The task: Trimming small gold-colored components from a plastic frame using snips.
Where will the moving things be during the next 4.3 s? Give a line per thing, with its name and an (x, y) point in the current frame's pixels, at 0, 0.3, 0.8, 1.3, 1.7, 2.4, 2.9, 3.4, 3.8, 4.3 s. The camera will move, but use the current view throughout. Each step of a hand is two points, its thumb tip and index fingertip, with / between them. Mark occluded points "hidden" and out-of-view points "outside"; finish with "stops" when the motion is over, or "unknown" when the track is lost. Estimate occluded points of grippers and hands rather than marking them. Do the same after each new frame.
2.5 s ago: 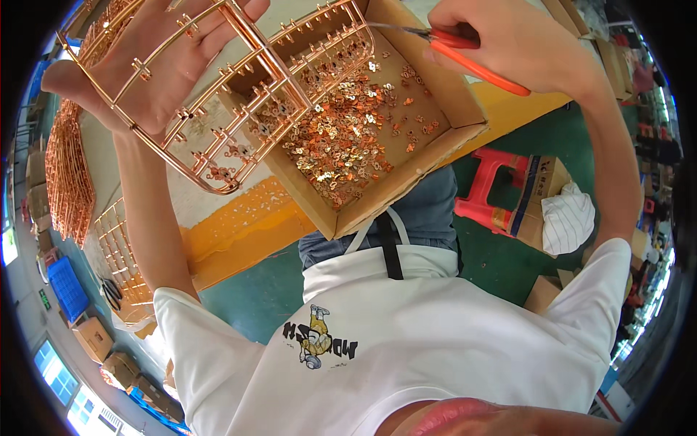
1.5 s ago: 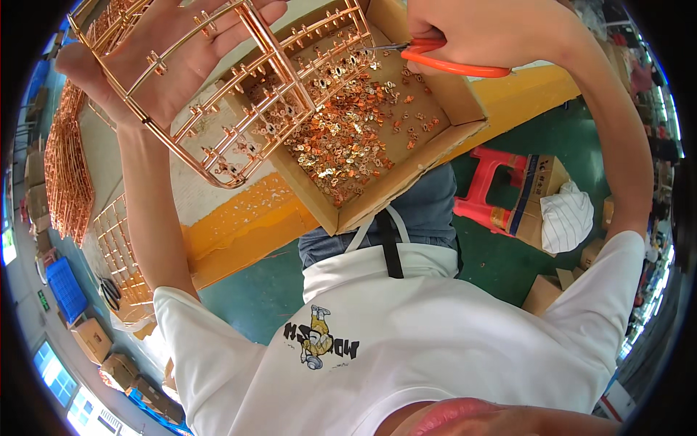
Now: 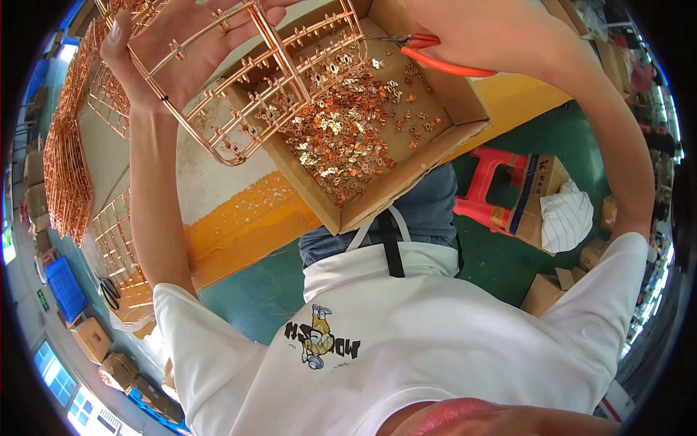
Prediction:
gold-colored plastic sprue frame: (245, 65) (247, 66) (249, 74) (256, 67) (259, 66) (263, 71) (268, 67) (273, 64) (266, 65) (277, 66)
orange-handled snips: (423, 48) (413, 59) (386, 108) (414, 88) (402, 76) (404, 87) (394, 81) (389, 91) (384, 90) (392, 96)
left hand: (96, 24)/outside (94, 26)/outside (142, 22)/outside (113, 41)/outside (157, 10)/outside (117, 57)/outside (165, 19)/outside (170, 19)/outside (149, 39)/outside (156, 21)/outside
right hand: (435, 52)/(451, 36) (428, 66)/(447, 49) (394, 89)/(396, 80) (435, 84)/(450, 72) (419, 81)/(435, 67) (420, 83)/(431, 67) (411, 79)/(421, 65) (398, 76)/(405, 71) (404, 84)/(399, 73) (406, 76)/(406, 62)

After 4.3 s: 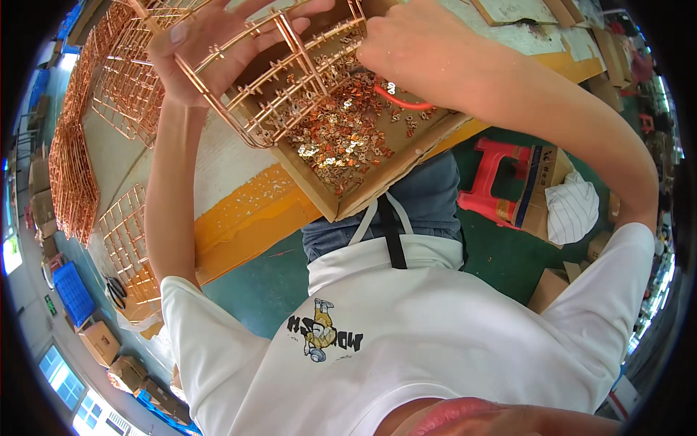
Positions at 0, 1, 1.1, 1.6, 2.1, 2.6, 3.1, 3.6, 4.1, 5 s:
orange-handled snips: (386, 87) (380, 64) (379, 65) (371, 74) (384, 68) (384, 72) (374, 79) (391, 75) (376, 67) (366, 82)
left hand: (154, 24)/outside (162, 16)/outside (165, 17)/outside (148, 23)/outside (137, 19)/outside (136, 22)/outside (147, 13)/outside (158, 19)/outside (146, 22)/outside (159, 13)/outside
right hand: (399, 67)/(398, 53) (398, 67)/(414, 52) (398, 67)/(413, 51) (381, 62)/(386, 51) (404, 61)/(416, 49) (403, 61)/(410, 54) (393, 59)/(397, 56) (408, 65)/(420, 56) (396, 63)/(408, 51) (378, 71)/(383, 60)

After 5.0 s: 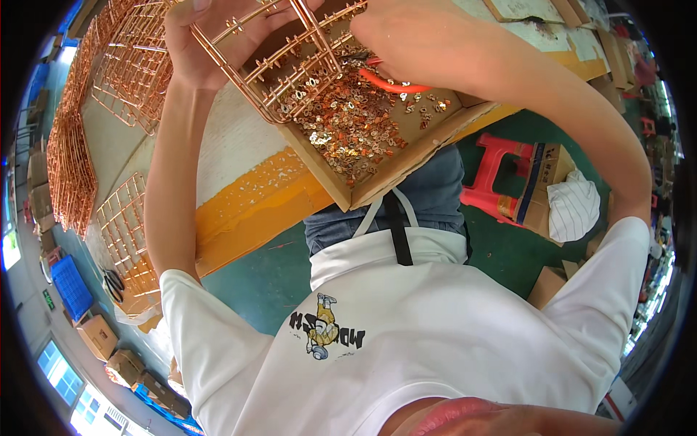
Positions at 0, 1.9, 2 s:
orange-handled snips: (377, 71) (394, 77) (393, 74)
right hand: (390, 60)/(394, 50) (411, 76)/(427, 59) (411, 74)/(429, 57)

